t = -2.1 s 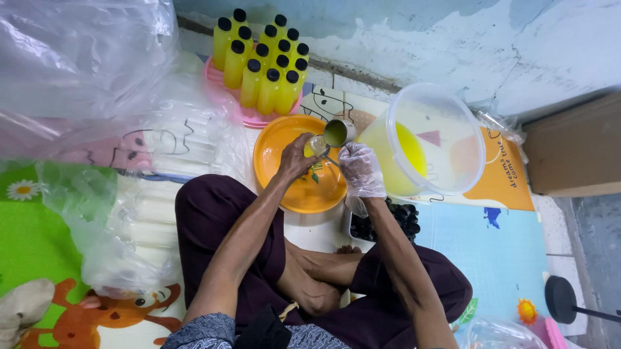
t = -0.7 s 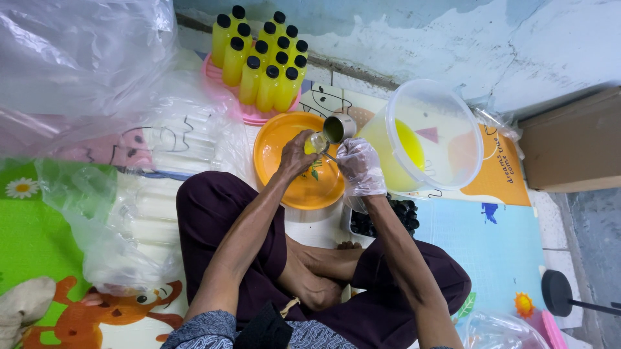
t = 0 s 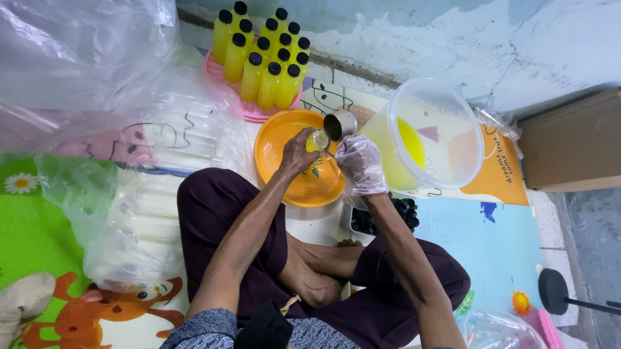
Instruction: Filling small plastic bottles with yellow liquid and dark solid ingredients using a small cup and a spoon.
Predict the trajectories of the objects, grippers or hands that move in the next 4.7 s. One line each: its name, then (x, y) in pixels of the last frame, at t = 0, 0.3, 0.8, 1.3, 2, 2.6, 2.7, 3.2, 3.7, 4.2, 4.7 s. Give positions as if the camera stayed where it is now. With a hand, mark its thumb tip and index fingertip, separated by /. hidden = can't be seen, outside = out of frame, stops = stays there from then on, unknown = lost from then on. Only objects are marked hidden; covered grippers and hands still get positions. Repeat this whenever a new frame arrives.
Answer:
small metal cup with handle: (340, 125) (338, 124) (336, 123) (355, 110) (391, 148) (389, 137) (402, 122) (418, 101) (340, 131) (335, 129) (335, 128)
right hand: (343, 146)/(347, 154) (342, 147)/(347, 153) (343, 146)/(347, 153) (365, 133)/(363, 135) (394, 145)/(397, 149) (398, 148)/(398, 152) (410, 135)/(408, 138) (421, 122)/(420, 126) (344, 149)/(339, 156) (344, 145)/(341, 148) (346, 144)/(342, 153)

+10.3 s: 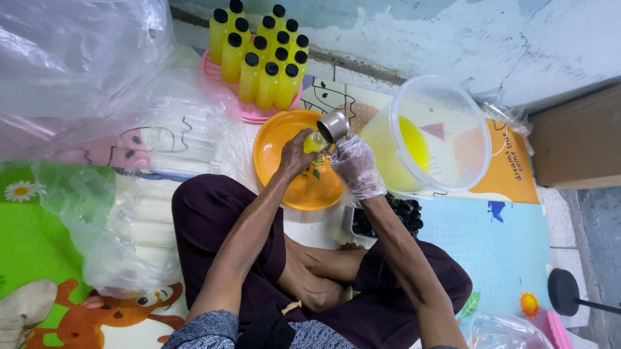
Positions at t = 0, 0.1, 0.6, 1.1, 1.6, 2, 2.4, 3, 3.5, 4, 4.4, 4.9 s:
small metal cup with handle: (333, 126) (333, 126) (332, 126) (424, 99) (395, 136) (383, 157) (405, 124) (397, 122) (337, 139) stops
right hand: (338, 149)/(342, 155) (339, 149)/(342, 155) (339, 151)/(341, 157) (412, 126)/(415, 127) (402, 142)/(403, 138) (393, 163)/(395, 163) (407, 146)/(411, 146) (405, 149)/(403, 153) (340, 160)/(338, 163) (344, 155)/(340, 159) (346, 152)/(342, 154) (349, 153)/(347, 159)

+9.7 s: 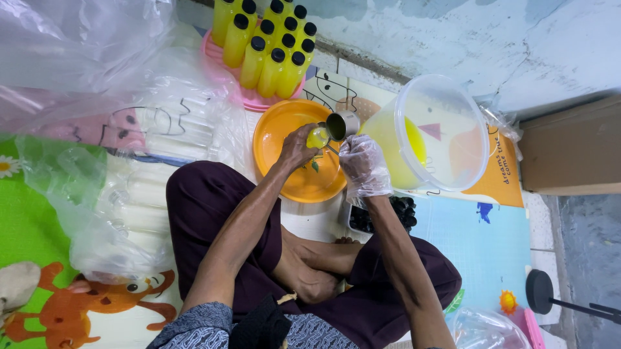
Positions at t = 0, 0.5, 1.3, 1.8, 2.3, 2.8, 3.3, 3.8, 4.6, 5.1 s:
small metal cup with handle: (342, 125) (341, 125) (339, 124) (337, 124) (426, 103) (388, 147) (378, 152) (413, 118) (353, 132) (344, 131)
right hand: (342, 140)/(349, 152) (339, 141)/(346, 154) (343, 149)/(347, 156) (342, 148)/(344, 155) (413, 129)/(409, 131) (402, 155)/(401, 154) (396, 161)/(395, 162) (420, 137)/(415, 139) (358, 150)/(352, 152) (351, 148)/(348, 151)

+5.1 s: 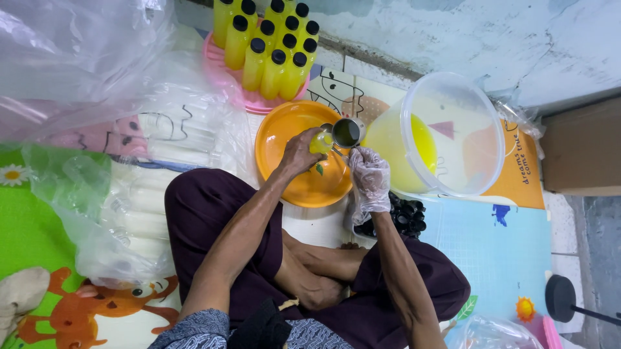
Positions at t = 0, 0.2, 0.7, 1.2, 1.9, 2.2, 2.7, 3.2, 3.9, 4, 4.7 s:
small clear plastic bottle: (321, 142) (321, 142) (322, 142) (323, 141) (323, 142) (324, 141) (323, 141) (324, 141) (317, 134) (314, 134) (302, 135)
small metal cup with handle: (348, 133) (347, 129) (347, 128) (348, 128) (348, 128) (348, 128) (348, 128) (347, 128) (344, 148) (333, 162) (316, 175)
left hand: (323, 156)/(323, 130) (324, 157)/(323, 130) (326, 158)/(324, 130) (328, 157)/(325, 129) (328, 157)/(326, 129) (328, 158)/(326, 129) (328, 157)/(326, 128) (330, 157)/(327, 129) (323, 150)/(317, 122) (320, 147)/(313, 120) (309, 147)/(300, 121)
right hand: (355, 150)/(352, 153) (353, 147)/(350, 151) (353, 147)/(352, 159) (352, 150)/(353, 162) (351, 150)/(352, 160) (351, 152)/(353, 160) (351, 152)/(353, 160) (351, 154)/(352, 159) (347, 170)/(341, 173) (340, 178)/(334, 180) (338, 203)/(335, 202)

